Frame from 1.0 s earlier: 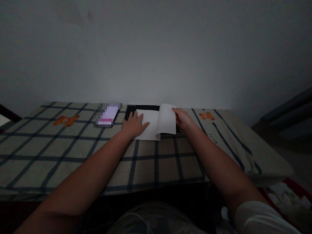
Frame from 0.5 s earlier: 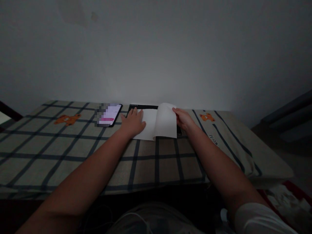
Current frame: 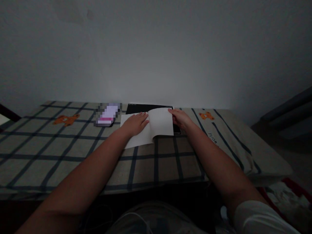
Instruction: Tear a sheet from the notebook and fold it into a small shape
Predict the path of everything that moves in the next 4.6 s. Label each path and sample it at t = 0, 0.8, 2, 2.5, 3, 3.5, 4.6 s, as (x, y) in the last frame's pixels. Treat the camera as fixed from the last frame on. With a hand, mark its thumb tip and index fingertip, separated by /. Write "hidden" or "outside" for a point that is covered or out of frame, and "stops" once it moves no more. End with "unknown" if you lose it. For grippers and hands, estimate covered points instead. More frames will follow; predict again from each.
white paper half-sheet: (137, 129) (135, 128) (135, 127) (135, 126) (135, 125) (136, 122) (135, 121)
right hand: (167, 110)/(169, 113) (168, 116)/(170, 118) unknown

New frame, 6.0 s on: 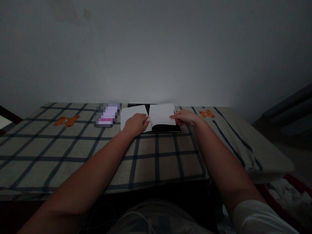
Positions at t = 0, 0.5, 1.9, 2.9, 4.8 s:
white paper half-sheet: (135, 119) (136, 119) (136, 119) (141, 118) (141, 116)
white paper half-sheet: (162, 115) (164, 114) (171, 116) (170, 113) hidden
left hand: (149, 121)/(149, 118) (149, 123)/(149, 117) (151, 124)/(147, 115) (155, 130)/(156, 122) (156, 128)/(157, 124)
right hand: (169, 118)/(175, 121) (172, 120)/(178, 122) (181, 121)/(185, 123) (183, 118)/(186, 119) unknown

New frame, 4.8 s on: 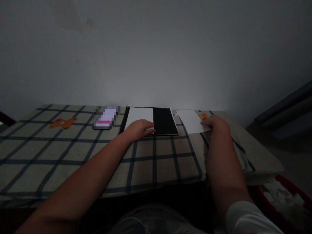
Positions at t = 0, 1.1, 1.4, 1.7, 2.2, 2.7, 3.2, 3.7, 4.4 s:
white paper half-sheet: (140, 119) (143, 119) (142, 118) (147, 117) (147, 117) (150, 118) (155, 115) (147, 110) (150, 114)
left hand: (154, 131)/(155, 127) (153, 130)/(151, 133) (152, 129)/(150, 131) (144, 126)/(145, 126) (148, 126)/(147, 127) (147, 123)/(148, 123) (145, 113)/(143, 108) (148, 116)/(147, 111) (150, 119)/(150, 115)

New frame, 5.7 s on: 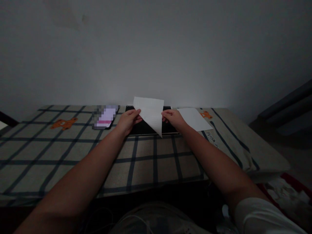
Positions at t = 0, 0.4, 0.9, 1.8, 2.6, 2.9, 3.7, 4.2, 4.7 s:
white paper half-sheet: (152, 112) (152, 113) (151, 113) (151, 107) (150, 106) (149, 105) (148, 101) (152, 97) (152, 96)
left hand: (141, 110)/(140, 113) (141, 111)/(140, 112) (136, 108)/(137, 111) (148, 115)/(148, 117) (150, 117)/(149, 118) (149, 116)/(148, 117) (152, 118)/(150, 120) (154, 119)/(153, 123) (154, 120)/(153, 122)
right hand: (162, 114)/(161, 116) (162, 114)/(162, 115) (161, 114)/(161, 116) (161, 111)/(161, 113) (159, 112)/(158, 114) (156, 118)/(157, 120) (154, 119)/(155, 121) (156, 115)/(157, 118) (156, 115)/(157, 118)

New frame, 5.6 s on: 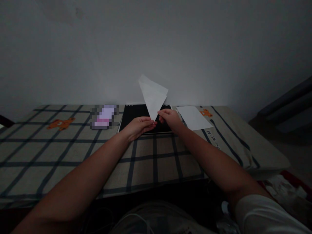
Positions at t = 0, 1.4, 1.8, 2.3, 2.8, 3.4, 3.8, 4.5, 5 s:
white paper half-sheet: (153, 95) (150, 116) (150, 116) (144, 115) (144, 115) (144, 115) (145, 115) (149, 117) (149, 117)
left hand: (155, 122)/(155, 121) (154, 129)/(155, 121) (154, 129)/(155, 121) (152, 127)/(151, 119) (153, 127)/(151, 118) stops
right hand: (158, 112)/(159, 116) (159, 125)/(161, 126) (160, 121)/(156, 117) (156, 125)/(152, 121) (156, 126)/(153, 123) (155, 131)/(152, 123) (155, 127)/(153, 123) (161, 121)/(157, 121) (157, 125)/(155, 121)

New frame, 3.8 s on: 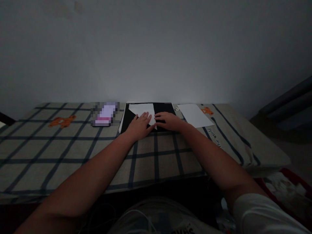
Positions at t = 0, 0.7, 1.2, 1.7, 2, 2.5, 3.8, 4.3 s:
left hand: (154, 126)/(152, 116) (157, 128)/(157, 120) (156, 126)/(157, 120) (157, 126)/(157, 120) (156, 126)/(157, 120) (157, 126)/(157, 120) (145, 118)/(139, 110) (156, 125)/(150, 115)
right hand: (156, 124)/(153, 121) (162, 119)/(157, 119) (158, 123)/(156, 119) (157, 126)/(155, 116) stops

